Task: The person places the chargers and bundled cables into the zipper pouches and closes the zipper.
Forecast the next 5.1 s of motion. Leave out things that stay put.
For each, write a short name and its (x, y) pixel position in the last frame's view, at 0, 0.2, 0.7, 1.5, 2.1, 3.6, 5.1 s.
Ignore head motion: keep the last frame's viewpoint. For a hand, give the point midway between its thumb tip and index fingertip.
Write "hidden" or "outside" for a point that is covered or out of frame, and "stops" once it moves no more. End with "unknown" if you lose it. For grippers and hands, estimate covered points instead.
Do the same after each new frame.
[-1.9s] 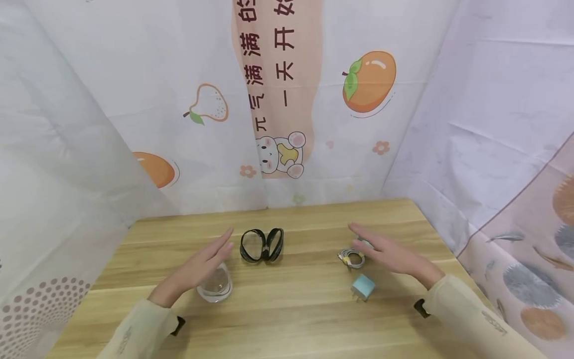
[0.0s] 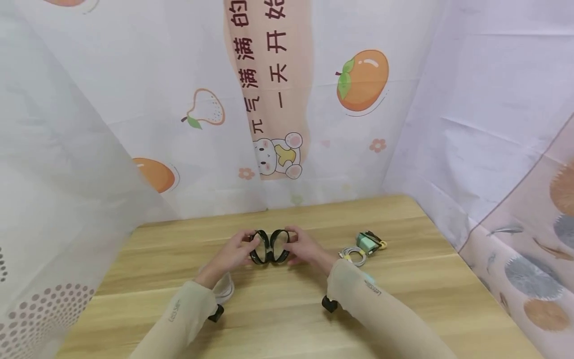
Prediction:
clear zipper pouch with black trim: (270, 246) (270, 249) (277, 253) (285, 263) (290, 274) (292, 276) (296, 277)
left hand: (253, 236) (254, 239) (260, 244) (269, 249) (270, 264) (272, 266) (281, 278)
right hand: (280, 238) (282, 240) (289, 246) (298, 261) (306, 270) (304, 270) (317, 257)

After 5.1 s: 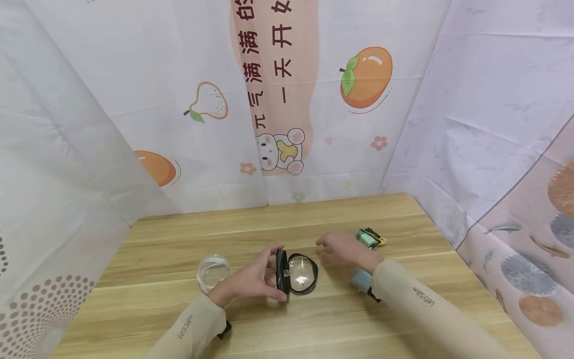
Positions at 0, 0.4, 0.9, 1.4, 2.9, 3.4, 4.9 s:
coiled grey cable with yellow ties: hidden hidden (349, 252) (348, 255) (340, 257) (322, 260) (300, 275)
right hand: (318, 252) (338, 252) (350, 253) (351, 259) (344, 263) (324, 262) (300, 284)

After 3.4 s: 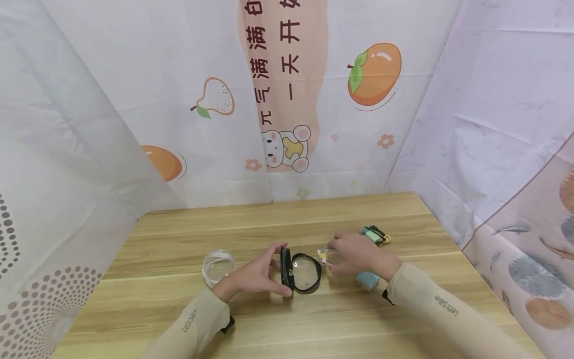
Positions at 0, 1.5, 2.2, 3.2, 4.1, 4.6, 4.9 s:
coiled grey cable with yellow ties: (326, 258) (304, 272) (305, 273) stops
right hand: (329, 260) (304, 281) (304, 283) (308, 284) (314, 272) (357, 275) (364, 279)

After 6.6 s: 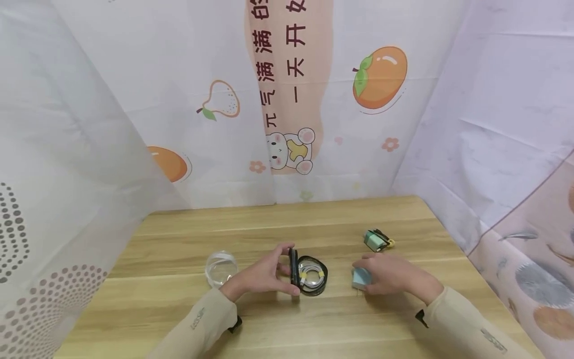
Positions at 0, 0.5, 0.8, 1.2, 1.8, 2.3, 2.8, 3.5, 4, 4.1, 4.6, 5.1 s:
light blue charger: (361, 278) (352, 271) (340, 266) (323, 260) (310, 267) stops
right hand: (359, 280) (349, 271) (337, 268) (320, 263) (306, 269) (307, 276) (307, 277) (307, 276) (307, 276) (307, 276) (310, 275) (317, 263)

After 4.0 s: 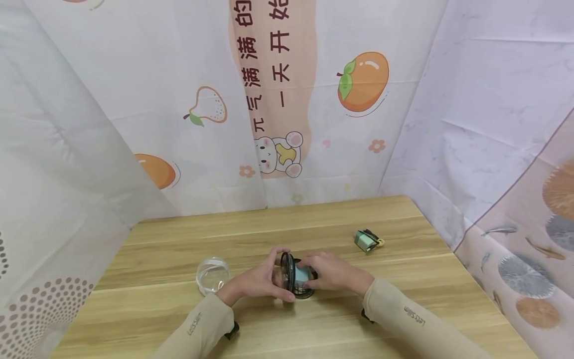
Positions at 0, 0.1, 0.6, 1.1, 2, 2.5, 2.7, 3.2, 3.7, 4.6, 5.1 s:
light blue charger: (301, 274) (301, 273) (301, 272) (300, 272) (303, 272) (303, 271) (303, 271) (303, 272) (300, 264) (294, 268) (294, 264)
left hand: (289, 274) (289, 274) (289, 269) (289, 273) (296, 274) (296, 273) (297, 273) (297, 274) (294, 259) (297, 269) (296, 264)
right hand: (298, 279) (298, 279) (301, 278) (308, 265) (309, 276) (309, 275) (310, 274) (310, 273) (308, 257) (302, 260) (303, 257)

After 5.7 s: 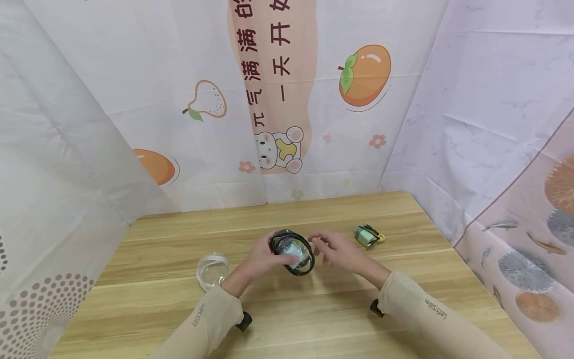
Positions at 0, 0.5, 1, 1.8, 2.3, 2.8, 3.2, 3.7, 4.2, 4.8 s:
clear zipper pouch with black trim: (292, 252) (289, 241) (290, 241) (291, 243) (290, 245) (289, 246) (289, 247) (289, 243) (286, 237) (293, 244)
light blue charger: (292, 252) (291, 245) (292, 245) (292, 246) (291, 249) (290, 250) (290, 251) (290, 249) (285, 238) (289, 245)
right hand: (308, 245) (300, 259) (303, 264) (305, 264) (308, 267) (314, 258) (316, 252) (317, 247) (312, 256) (312, 265)

